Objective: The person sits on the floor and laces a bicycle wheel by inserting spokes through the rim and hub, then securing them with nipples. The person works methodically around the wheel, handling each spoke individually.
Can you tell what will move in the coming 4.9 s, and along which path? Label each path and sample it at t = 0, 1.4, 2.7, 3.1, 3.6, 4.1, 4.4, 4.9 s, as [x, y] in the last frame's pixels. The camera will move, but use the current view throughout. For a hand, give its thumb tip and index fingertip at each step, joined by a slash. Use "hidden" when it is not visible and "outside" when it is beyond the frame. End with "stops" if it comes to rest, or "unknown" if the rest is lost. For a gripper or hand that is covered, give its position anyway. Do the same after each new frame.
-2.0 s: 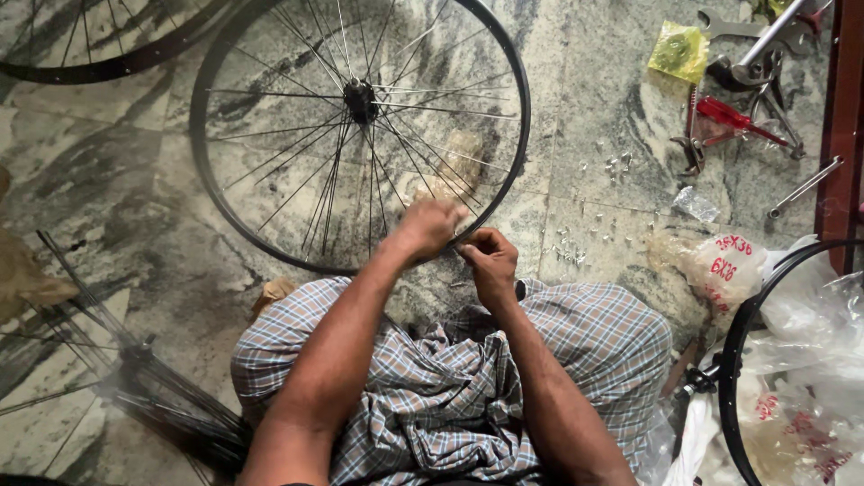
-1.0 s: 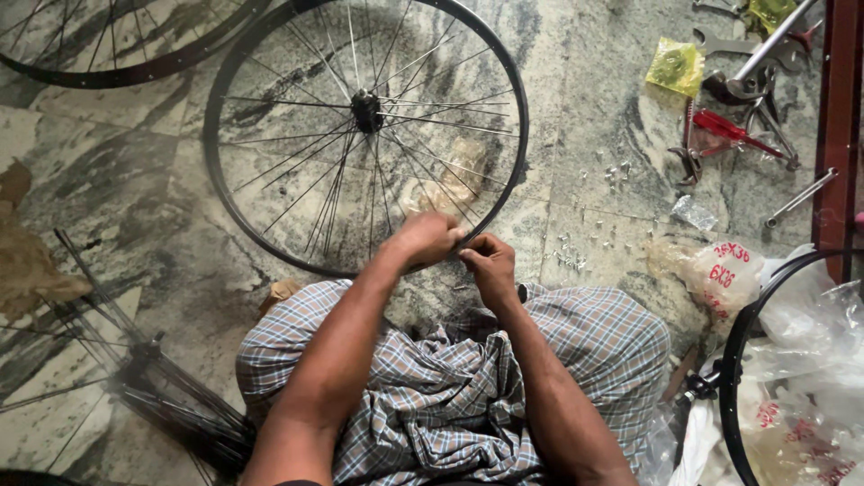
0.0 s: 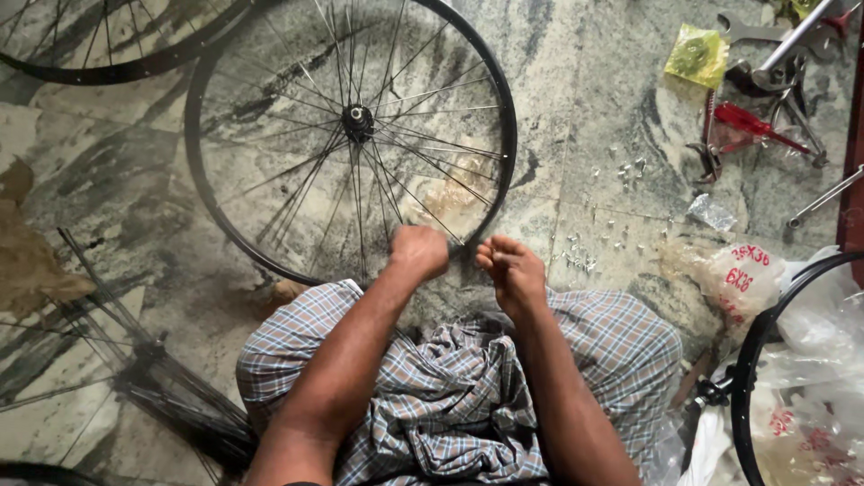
left hand: [434, 255]/[431, 253] [452, 254]/[443, 249] [469, 238]/[464, 239] [464, 236]/[461, 243] [468, 239]/[462, 240] stops
right hand: [498, 252]/[496, 234] [493, 229]/[494, 229] [476, 256]/[477, 250] [475, 249]/[481, 247] [478, 247]/[479, 243] [482, 245]/[481, 241] [490, 240]/[489, 240] [488, 241]/[487, 238]

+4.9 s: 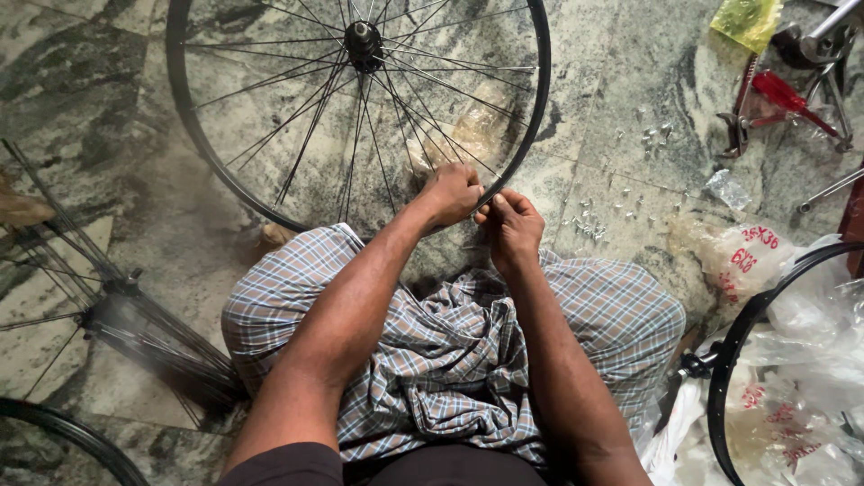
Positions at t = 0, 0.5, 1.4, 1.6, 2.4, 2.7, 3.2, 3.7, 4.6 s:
right hand: [498, 196]/[496, 193] [493, 205]/[502, 194] [488, 205]/[508, 179] [486, 204]/[506, 180] [488, 204]/[503, 181] [484, 207]/[503, 183] [485, 201]/[498, 185] [485, 204]/[495, 190] [486, 202]/[485, 203]

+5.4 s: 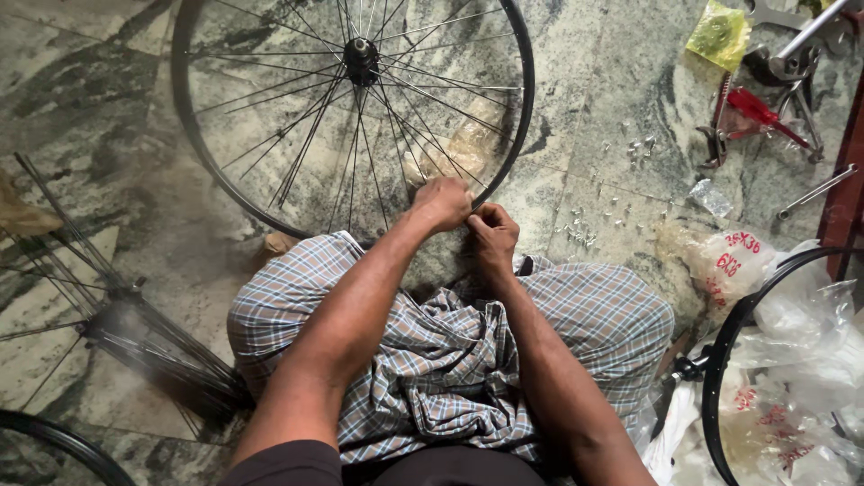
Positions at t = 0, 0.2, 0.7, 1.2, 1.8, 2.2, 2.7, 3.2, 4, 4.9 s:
left hand: [471, 194]/[464, 198] [472, 196]/[466, 192] [471, 195]/[465, 195] [472, 194]/[466, 198] [470, 196]/[466, 204] [465, 194]/[461, 198] [469, 196]/[463, 199] [467, 194]/[459, 198] [452, 200]/[439, 203] [411, 131]/[396, 131]
right hand: [472, 215]/[475, 211] [475, 215]/[476, 208] [475, 215]/[477, 206] [476, 212]/[479, 205] [475, 215]/[478, 208] [473, 214]/[477, 208] [473, 215]/[477, 210] [468, 215]/[475, 212] [466, 215]/[470, 214] [461, 165]/[464, 158]

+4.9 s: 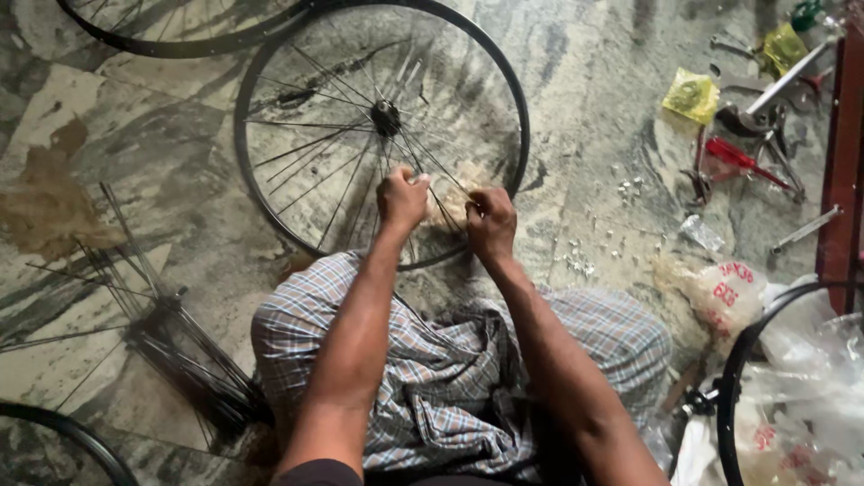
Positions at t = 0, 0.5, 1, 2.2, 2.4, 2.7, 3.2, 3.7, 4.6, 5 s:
black spoked bicycle wheel: [383, 128] [380, 137] [382, 137] [385, 138] [385, 137] [393, 131] [398, 128] stops
crumpled beige plastic bag: [452, 193] [452, 193] [452, 193] [451, 204] [558, 150] [676, 164] stops
left hand: [425, 176]/[412, 177] [425, 169]/[416, 171] [405, 160]/[414, 165] [415, 190]/[410, 171] [424, 188]/[420, 165] [438, 186]/[428, 161] [445, 248]/[432, 234] [457, 230]/[444, 225] [458, 248]/[452, 242] [474, 235]/[466, 234]
right hand: [469, 203]/[471, 197] [448, 203]/[450, 202] [446, 221]/[445, 220] [449, 229]/[450, 227] [587, 160]/[582, 150] [601, 236]/[621, 224] [570, 255]/[585, 239] [560, 245]/[564, 219] [574, 242]/[576, 236] [605, 217]/[605, 212]

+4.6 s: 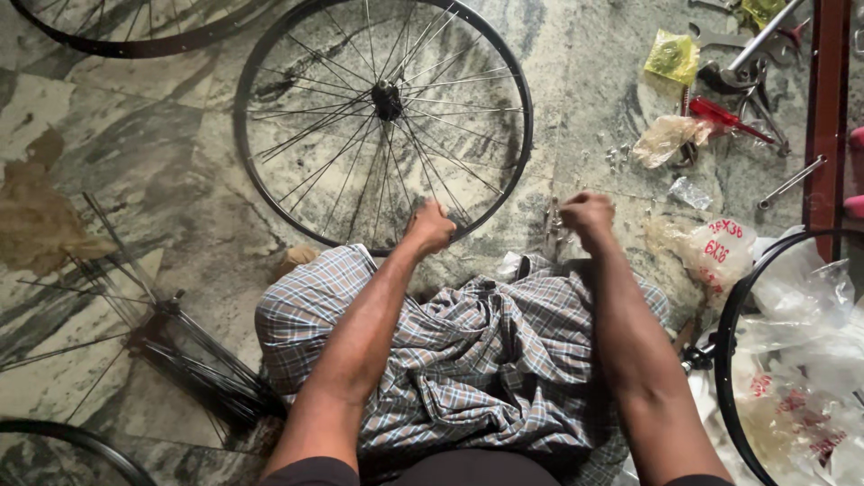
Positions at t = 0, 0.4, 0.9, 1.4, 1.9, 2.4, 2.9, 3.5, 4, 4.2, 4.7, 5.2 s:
black spoked bicycle wheel: [385, 112] [380, 110] [376, 103] [377, 98] [378, 95] stops
small silver spoke nipple: hidden [590, 198] [490, 223] [479, 219] [470, 218] hidden hidden hidden hidden hidden hidden hidden
left hand: [448, 226]/[441, 221] [463, 212]/[455, 211] [468, 197]/[462, 200] [470, 191]/[462, 195] [471, 191]/[461, 196] [467, 200]/[459, 194] [458, 217]/[458, 204] [484, 195]/[475, 203] [475, 193]/[459, 210] [478, 202]/[471, 205] [473, 193]/[455, 211] [471, 205]/[469, 210]
right hand: [565, 213]/[567, 207] [595, 185]/[595, 179] [494, 225]/[494, 222] [483, 225]/[483, 219] [472, 221]/[476, 216] [474, 222]/[481, 220] [479, 219]/[483, 216] [480, 218]/[484, 218] [480, 217]/[482, 215] [479, 217]/[480, 214] stops

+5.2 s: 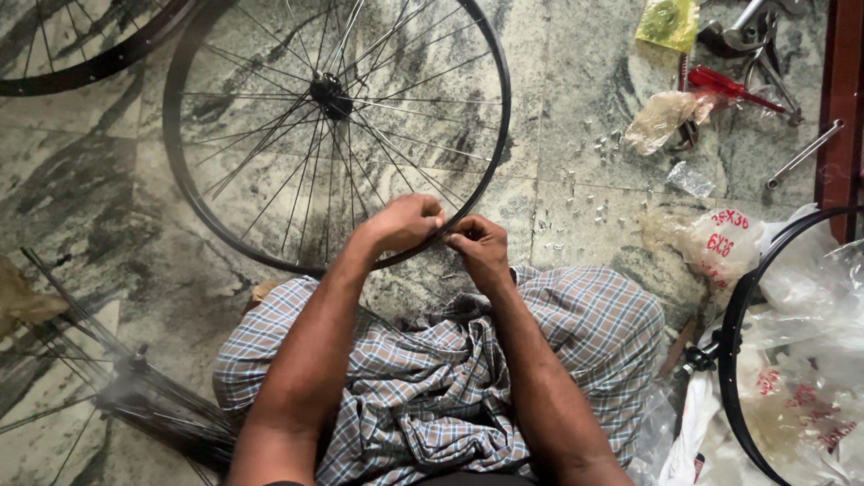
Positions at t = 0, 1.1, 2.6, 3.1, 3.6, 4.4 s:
black spoked bicycle wheel: [336, 108] [323, 116] [318, 115] [321, 113] [320, 113] [325, 130]
left hand: [445, 223]/[444, 227] [426, 232]/[421, 225] [432, 224]/[431, 230] [436, 221]/[433, 227] [434, 223]/[424, 224] [439, 228]/[434, 229]
right hand: [452, 237]/[453, 233] [417, 271]/[416, 272] [446, 241]/[447, 234] [446, 238]/[450, 233] [443, 240]/[444, 236] [444, 245]/[444, 239]

